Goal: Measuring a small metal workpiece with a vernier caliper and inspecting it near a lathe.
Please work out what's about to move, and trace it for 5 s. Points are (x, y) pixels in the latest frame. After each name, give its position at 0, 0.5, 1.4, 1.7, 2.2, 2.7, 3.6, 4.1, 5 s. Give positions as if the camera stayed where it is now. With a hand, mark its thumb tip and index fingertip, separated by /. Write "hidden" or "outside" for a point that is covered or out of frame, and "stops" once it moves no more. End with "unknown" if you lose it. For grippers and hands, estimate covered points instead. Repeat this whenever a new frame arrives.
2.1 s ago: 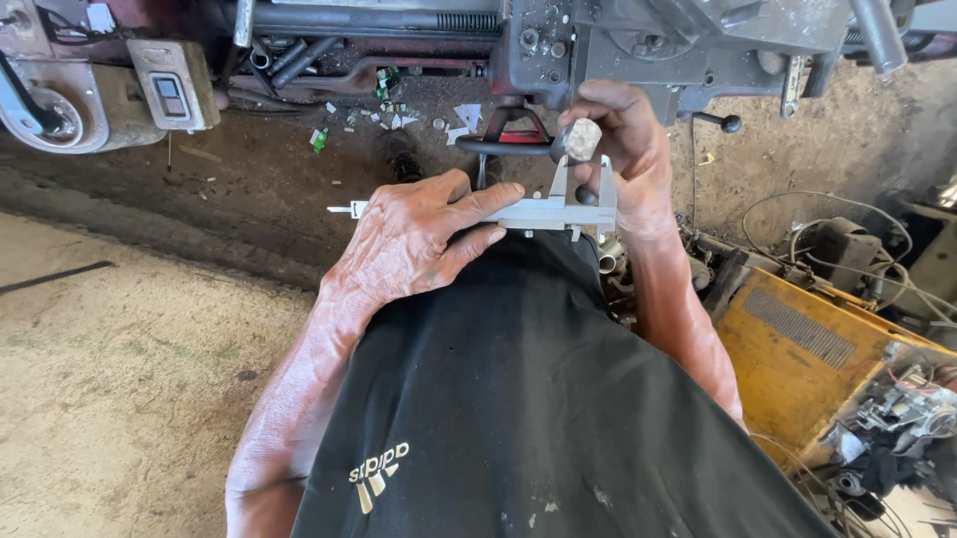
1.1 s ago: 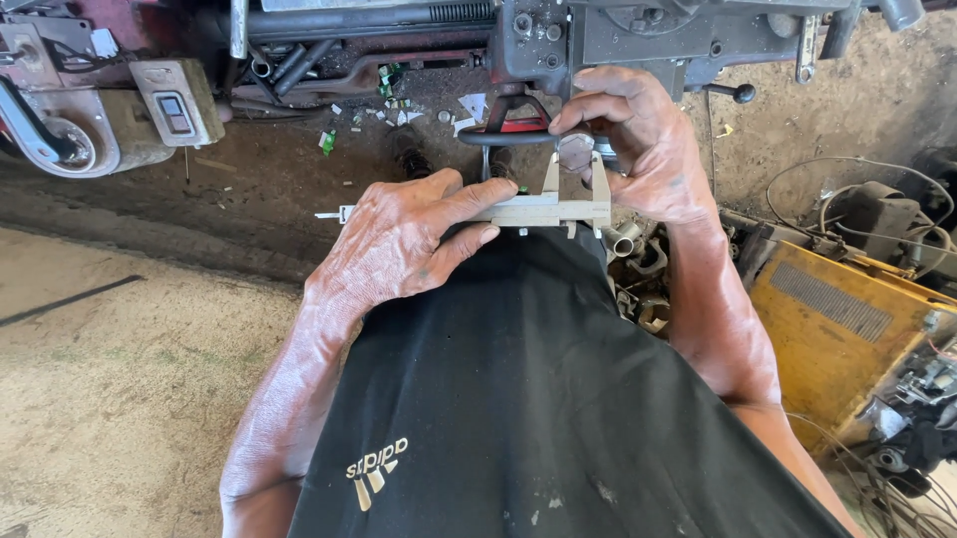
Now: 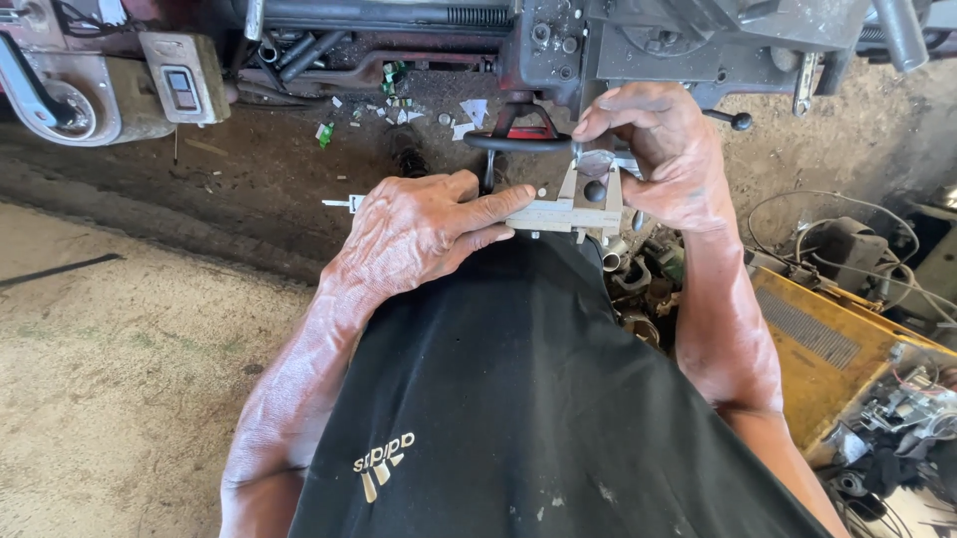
steel vernier caliper: (523, 215) (516, 213) (483, 172) (445, 112) (386, 76) (417, 60) (444, 48) (409, 62) (405, 63)
small hexagonal metal workpiece: (595, 161) (586, 157) (570, 141) (529, 141) (464, 143) (475, 144) (499, 130) (490, 128) (472, 143)
left hand: (504, 228)/(525, 186) (500, 226)/(531, 188) (465, 211)/(465, 164) (477, 182)/(454, 174) (459, 154)/(425, 138) (444, 127)/(449, 122) (481, 118)/(472, 113) (458, 138)/(447, 125) (463, 151)/(446, 127)
right hand: (609, 169)/(603, 111) (596, 171)/(592, 107) (554, 169)/(547, 104) (530, 169)/(526, 101) (459, 172)/(466, 116) (496, 166)/(477, 116) (516, 146)/(501, 111) (495, 151)/(492, 111) (473, 168)/(478, 106)

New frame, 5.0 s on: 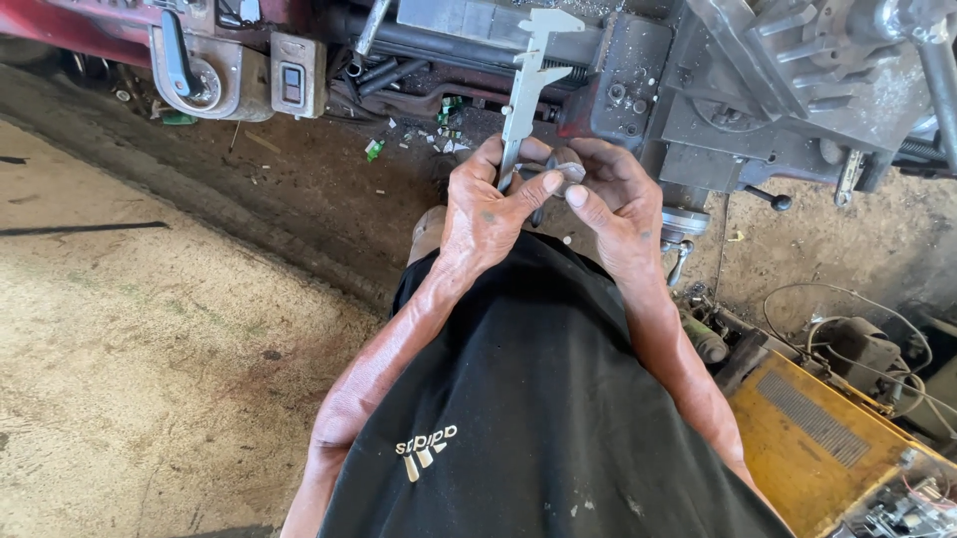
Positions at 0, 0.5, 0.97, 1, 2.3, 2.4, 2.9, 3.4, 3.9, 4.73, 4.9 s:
steel vernier caliper: (525, 96) outside hidden hidden hidden hidden hidden hidden hidden hidden hidden
small hexagonal metal workpiece: (565, 172) (564, 163) (596, 129) (598, 131) outside outside outside outside outside outside outside
left hand: (556, 177)/(542, 155) (423, 86)/(423, 74) outside outside outside outside outside outside outside outside outside
right hand: (565, 192)/(576, 141) (572, 176)/(578, 137) (597, 141)/(612, 108) (603, 139)/(618, 106) outside outside outside outside outside outside outside

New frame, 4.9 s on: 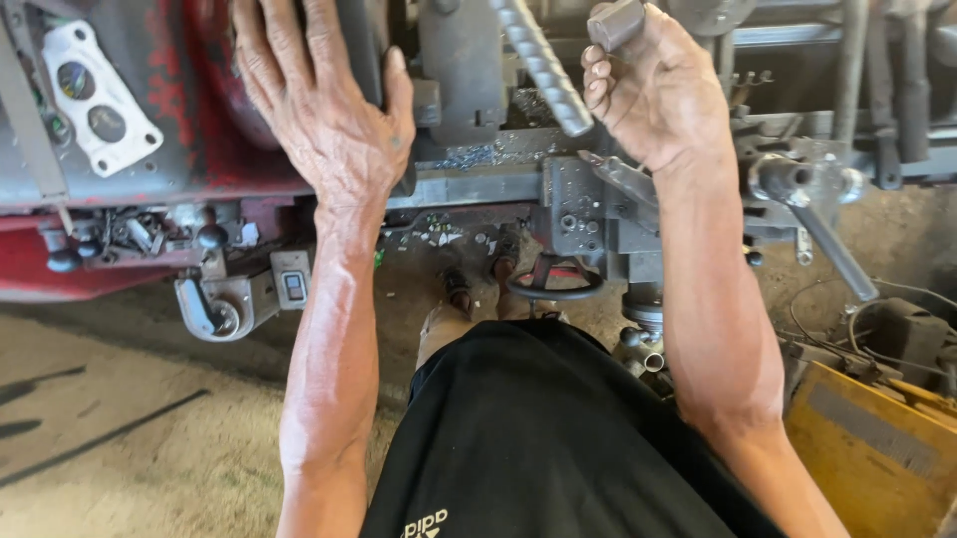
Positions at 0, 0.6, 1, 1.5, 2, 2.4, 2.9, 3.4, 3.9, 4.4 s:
small hexagonal metal workpiece: (615, 24) outside outside outside outside outside (551, 41) (524, 38) stops
chuck key with long rebar handle: (517, 22) (517, 22) (517, 22) (517, 22) (517, 22) (517, 22) (517, 22) (517, 22) (517, 22) outside
left hand: (399, 43)/outside (402, 42)/outside (402, 46)/outside (401, 47)/outside (403, 44)/outside (404, 42)/outside (403, 40)/outside (408, 36)/outside (497, 49)/outside (491, 64)/(501, 6)
right hand: (641, 9)/(605, 23) (923, 1)/outside outside outside outside outside (548, 61)/(542, 30) (534, 53)/(527, 31) (535, 44)/(528, 26) (529, 37)/(521, 24)

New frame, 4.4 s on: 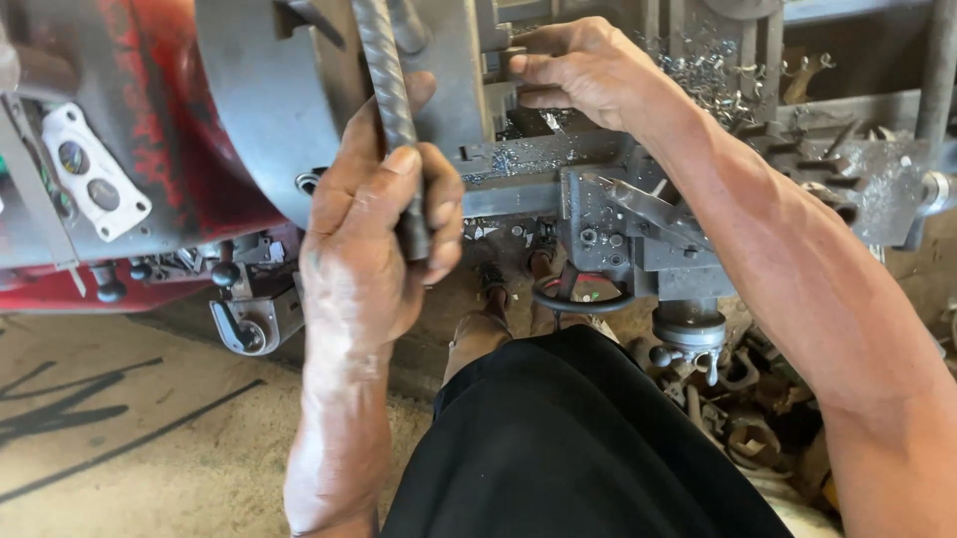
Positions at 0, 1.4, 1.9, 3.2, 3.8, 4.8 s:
small hexagonal metal workpiece: (511, 63) (503, 67) (509, 65) (570, 239) (535, 363) (539, 249)
chuck key with long rebar handle: (377, 37) (297, 92) (315, 29) stops
left hand: (406, 161)/(426, 84) (245, 239)/(264, 182) (470, 274)/(462, 251) (427, 340)/(426, 345) (450, 300)/(446, 301) (481, 291)/(472, 290)
right hand: (508, 68)/(505, 48) (500, 77)/(505, 51) (506, 74)/(512, 46) (552, 239)/(562, 237) (527, 374)/(515, 368) (538, 259)/(532, 233)

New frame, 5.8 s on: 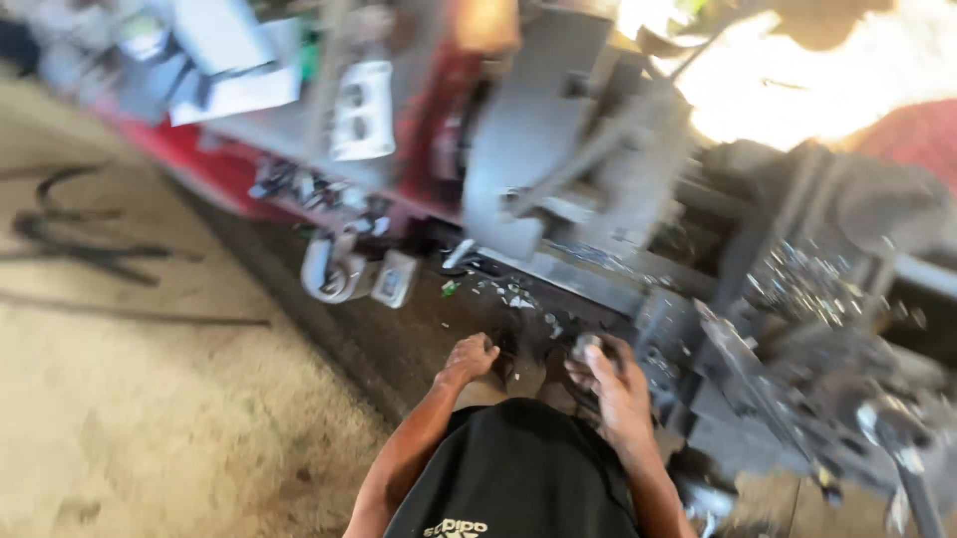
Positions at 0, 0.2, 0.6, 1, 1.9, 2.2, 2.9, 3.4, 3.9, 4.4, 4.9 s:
small hexagonal metal workpiece: (586, 350) (570, 359) (485, 351) (385, 355) (337, 356) (336, 356) (350, 364) (354, 366) (375, 363) (366, 368) (424, 374)
left hand: (498, 346)/(490, 345) (476, 346)/(467, 347) (423, 353)/(423, 352) (330, 409)/(367, 348) (277, 397)/(318, 351) (280, 403)/(322, 356) (311, 395)/(349, 350) (300, 410)/(348, 361) (329, 408)/(354, 355) (348, 391)/(346, 352) (419, 393)/(423, 358)
right hand: (590, 348)/(591, 336) (577, 358)/(574, 349) (475, 364)/(484, 344) (361, 367)/(387, 346) (342, 349)/(350, 339) (339, 351)/(347, 344) (344, 360)/(347, 353) (354, 357)/(362, 349) (381, 352)/(392, 344) (373, 369)/(379, 348) (426, 386)/(434, 358)

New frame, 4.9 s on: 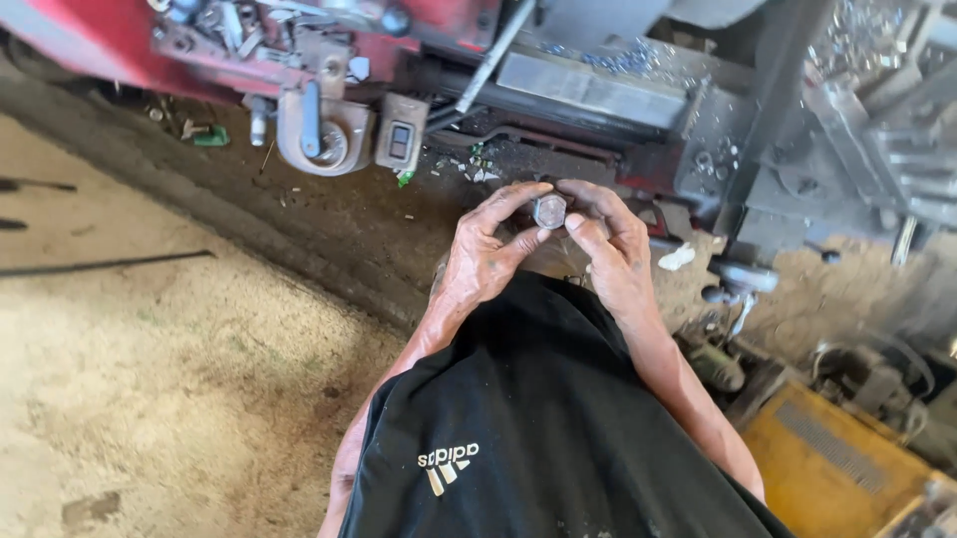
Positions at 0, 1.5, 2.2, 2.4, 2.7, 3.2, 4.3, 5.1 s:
small hexagonal metal workpiece: (549, 211) (758, 356) (768, 233) (767, 230) (767, 230) (768, 234) (798, 311) (778, 330)
left hand: (552, 233)/(549, 189) (742, 356)/(749, 346) (763, 251)/(783, 228) (752, 254)/(785, 217) (655, 277)/(653, 259) (570, 291)/(565, 276) (806, 392)/(825, 320) (784, 354)/(766, 329)
right hand: (568, 218)/(563, 186) (807, 384)/(811, 357) (865, 439)/(855, 419) (871, 413)/(858, 389) (814, 288)/(837, 269) (759, 246)/(786, 248) (801, 342)/(829, 305) (786, 362)/(811, 325)

